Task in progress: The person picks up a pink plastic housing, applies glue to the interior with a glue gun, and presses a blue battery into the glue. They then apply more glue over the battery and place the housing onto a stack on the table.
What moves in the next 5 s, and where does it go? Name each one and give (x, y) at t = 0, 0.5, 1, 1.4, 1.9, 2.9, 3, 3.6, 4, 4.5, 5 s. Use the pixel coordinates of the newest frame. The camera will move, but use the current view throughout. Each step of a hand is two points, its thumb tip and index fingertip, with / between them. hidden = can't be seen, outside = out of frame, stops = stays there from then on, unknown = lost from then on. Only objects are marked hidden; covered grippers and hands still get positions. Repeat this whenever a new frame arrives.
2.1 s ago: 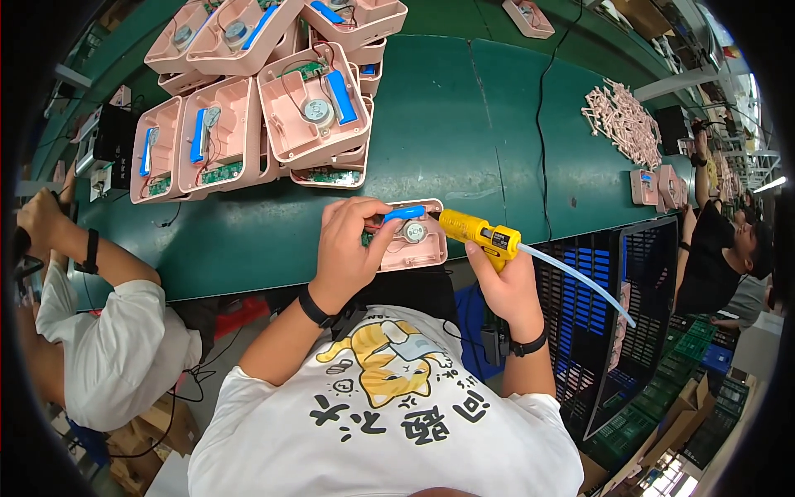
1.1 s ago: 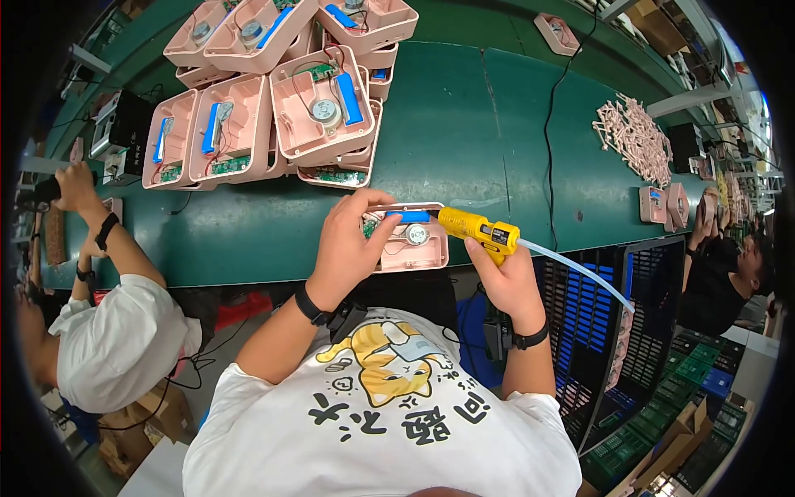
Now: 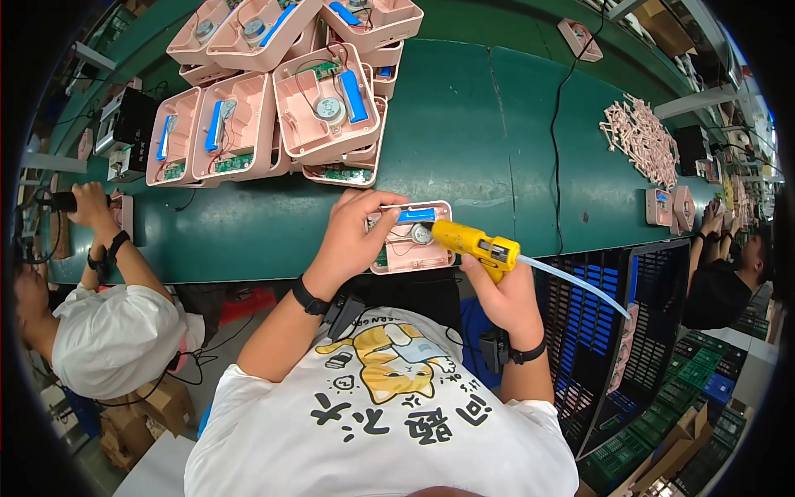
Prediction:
yellow glue gun: (478, 246) (459, 242) (518, 220) (565, 212) (567, 213) (571, 203) (573, 204) (569, 213) (567, 224) (506, 247) (473, 233)
pink plastic housing: (411, 239) (410, 240) (413, 242) (480, 150) (600, 50) stops
pink plastic housing: hidden hidden hidden hidden hidden (433, 278) (417, 256) (436, 255) (427, 263) (437, 238) (437, 238)
blue battery: (415, 215) (408, 217) (407, 221) (473, 134) (590, 39) stops
blue battery: hidden hidden hidden hidden hidden (426, 296) (416, 273) (443, 237) (436, 245) (415, 188) (428, 199)
left hand: (397, 216)/(402, 204) (379, 233)/(402, 203) (367, 250)/(378, 216) (443, 147)/(449, 131) (417, 157)/(426, 120) (399, 316)/(396, 310) (395, 297)/(391, 291) (427, 237)/(433, 216) (420, 239)/(425, 227) (420, 206)/(414, 193) (414, 210)/(420, 188)
right hand: (464, 261)/(467, 250) (446, 258)/(449, 247) (501, 231)/(496, 217) (563, 218)/(552, 209) (562, 215)/(554, 202) (568, 209)/(562, 194) (569, 211)/(562, 196) (564, 216)/(560, 200) (561, 230)/(552, 217) (499, 259)/(489, 248) (463, 247)/(462, 242)

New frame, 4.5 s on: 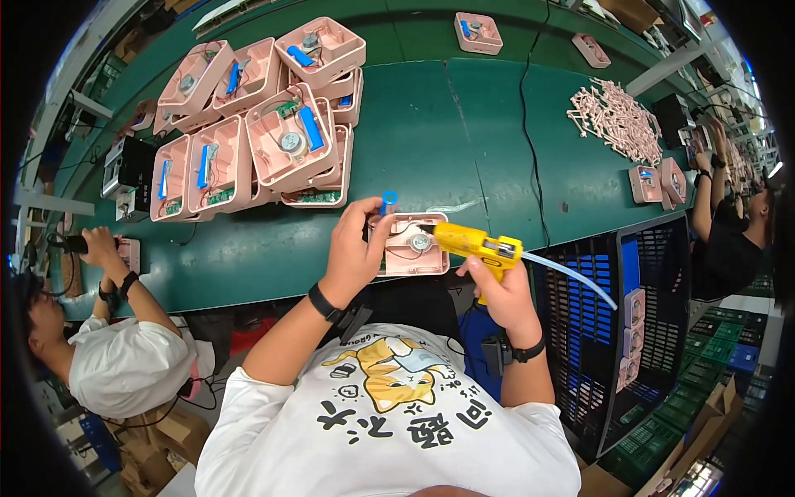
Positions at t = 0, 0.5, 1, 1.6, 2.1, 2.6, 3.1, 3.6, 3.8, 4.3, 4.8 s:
yellow glue gun: (479, 246) (445, 237) (484, 236) (496, 239) (485, 227) (487, 241) (495, 241) (492, 242) (489, 244) (489, 243) (456, 244)
blue battery: (386, 203) (388, 212) (403, 220) (410, 226) (411, 225) (410, 223) (406, 224) (404, 224) stops
left hand: (393, 219)/(386, 207) (386, 222)/(388, 201) (402, 231)/(402, 218) (404, 232)/(401, 219) (404, 222)/(404, 212) (402, 224)/(404, 214) (396, 225)/(403, 214) (396, 227)/(405, 214) (396, 227)/(406, 215) (392, 228)/(406, 214) (386, 239)/(406, 213)
right hand: (473, 258)/(465, 249) (437, 252)/(438, 247) (474, 246)/(473, 245) (485, 251)/(481, 249) (474, 244)/(471, 240) (477, 254)/(472, 256) (484, 255)/(480, 248) (479, 258)/(474, 253) (476, 261)/(473, 260) (474, 263)/(469, 251) (445, 259)/(438, 252)

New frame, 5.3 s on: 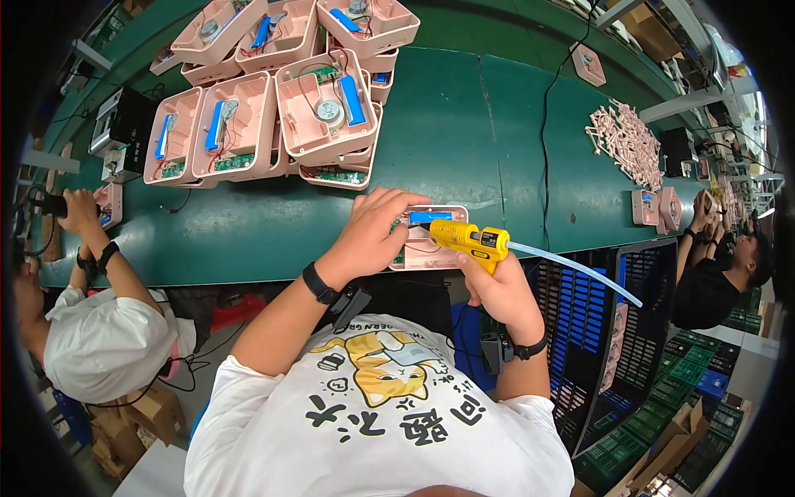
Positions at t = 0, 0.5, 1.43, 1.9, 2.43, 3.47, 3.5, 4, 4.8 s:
yellow glue gun: (472, 240) (517, 224) (568, 214) (567, 212) (567, 211) (569, 212) (569, 211) (570, 212) (558, 221)
pink plastic housing: (429, 239) (435, 238) (584, 43) stops
pink plastic housing: (219, 27) (219, 27) (219, 27) (219, 27) (219, 27) (228, 19) (225, 19) (452, 257) (414, 224)
blue battery: (430, 217) (427, 218) (580, 34) stops
blue battery: hidden hidden (229, 17) (229, 17) (229, 17) (231, 25) (230, 25) (458, 290) (437, 210)
left hand: (398, 229)/(425, 204) (411, 265)/(409, 202) (391, 163)/(398, 132) (361, 128)/(341, 101) (379, 63)/(351, 50) (218, 52)/(205, 41) (214, 54)/(203, 43) (428, 296)/(410, 301) (419, 217)/(423, 202)
right hand: (459, 257)/(454, 255) (498, 241)/(485, 231) (563, 216)/(549, 213) stops

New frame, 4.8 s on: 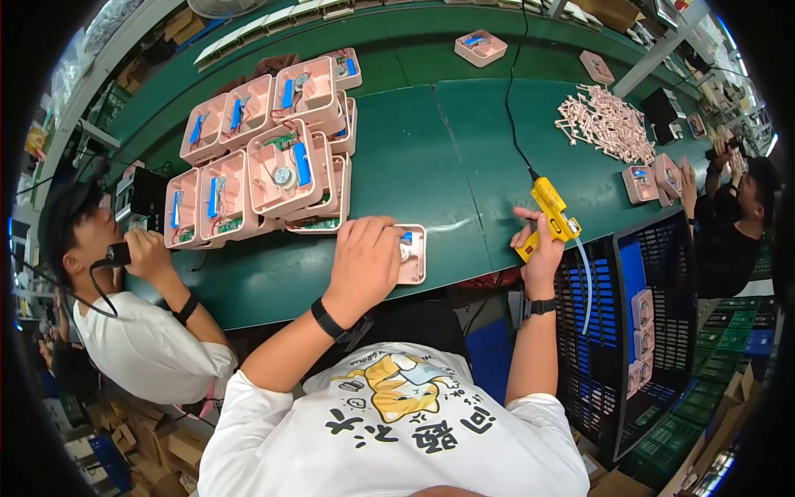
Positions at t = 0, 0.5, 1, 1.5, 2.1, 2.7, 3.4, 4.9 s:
yellow glue gun: (540, 221) (530, 229) (503, 246) (468, 260) (424, 251) (468, 251) (470, 249) (434, 262)
blue battery: (405, 237) (385, 246) (394, 245) (380, 231) (360, 231) (378, 241) (391, 247) (387, 247)
left hand: (398, 247)/(399, 233) (378, 263)/(370, 259) (386, 257)/(376, 252) (388, 245)/(379, 234) (370, 243)/(361, 231) (384, 250)/(382, 236) (388, 252)/(382, 247) (373, 262)/(391, 234)

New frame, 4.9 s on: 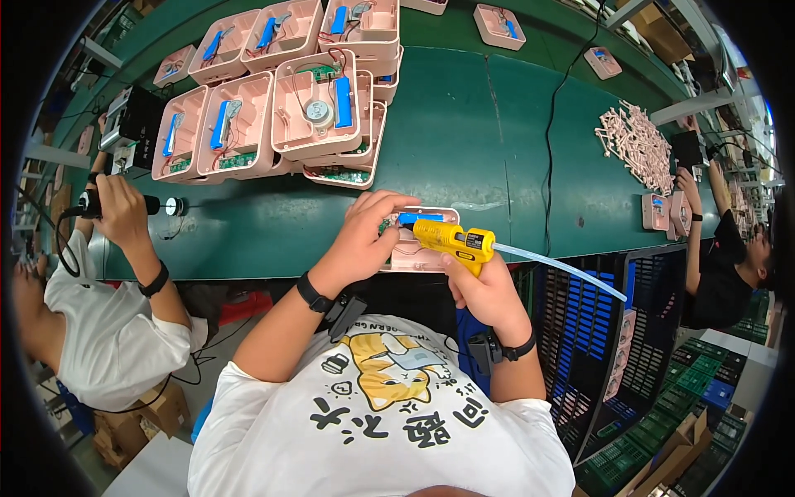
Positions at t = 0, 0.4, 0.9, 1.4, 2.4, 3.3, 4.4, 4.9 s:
yellow glue gun: (456, 241) (452, 232) (580, 213) (575, 207) (574, 220) (580, 209) (573, 215) (570, 216)
pink plastic housing: (419, 240) (417, 240) (492, 201) (479, 23) (576, 53) stops
pink plastic housing: (425, 5) (425, 5) (425, 5) (425, 5) (454, 4) (347, 57) (210, 108) (210, 108)
pink plastic housing: (499, 26) (499, 26) (499, 26) (499, 26) (545, 26) outside (220, 36) (220, 36)
pink plastic housing: hidden hidden outside outside outside outside (448, 4) (436, 24)
blue battery: (420, 219) (408, 218) (503, 185) (483, 12) (548, 16) stops
left hand: (389, 228)/(414, 202) (385, 230)/(408, 199) (458, 232)/(462, 163) (453, 59)/(421, 31) (495, 20)/(488, 19) (322, 26)/(309, 17) (461, 20)/(450, 13) (462, 25)/(457, 30)
right hand: (443, 260)/(439, 258) (443, 250)/(438, 244) (566, 219)/(553, 215) (568, 211)/(554, 206) (563, 224)/(554, 217) (575, 211)/(559, 201) (563, 218)/(554, 209) (557, 218)/(554, 206)

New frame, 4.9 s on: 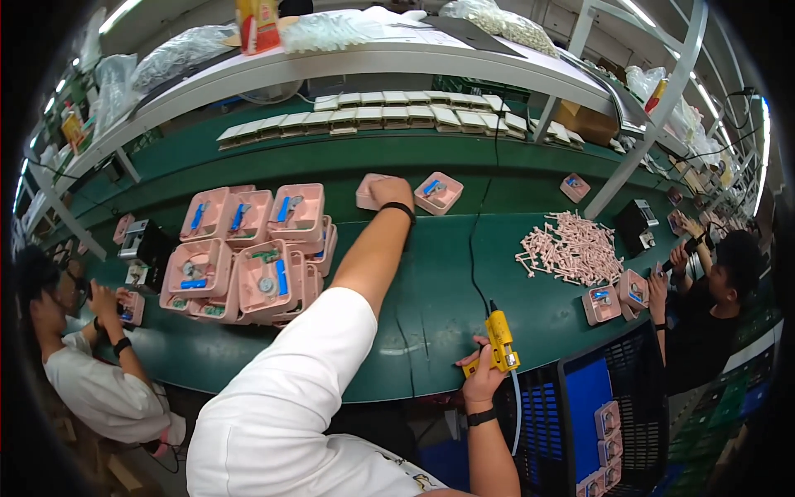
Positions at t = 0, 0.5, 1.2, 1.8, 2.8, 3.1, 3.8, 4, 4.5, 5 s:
yellow glue gun: (499, 342) (520, 331) (517, 340) (496, 370) (435, 384) (449, 389) (456, 386) (455, 386) (455, 396) (454, 397)
pink plastic housing: (378, 191) (392, 358) (383, 379) stops
blue battery: hidden (398, 373) (388, 365) (402, 369) (372, 333) (392, 361) (394, 365) stops
left hand: (396, 189)/(394, 194) (384, 386)/(375, 376) (369, 369)/(370, 358) (382, 371)/(381, 365) (366, 345)/(362, 334) (380, 367)/(380, 354) (380, 364)/(375, 358) (381, 364)/(377, 360) (382, 363)/(387, 354) (382, 364)/(386, 357)
right hand: (486, 346)/(484, 336) (511, 331)/(499, 325) (505, 340)/(496, 333) (485, 378)/(476, 371) (419, 398)/(421, 392) (433, 398)/(436, 392) (440, 397)/(442, 391) (439, 396)/(441, 390) (441, 405)/(441, 395) (439, 405)/(437, 401)

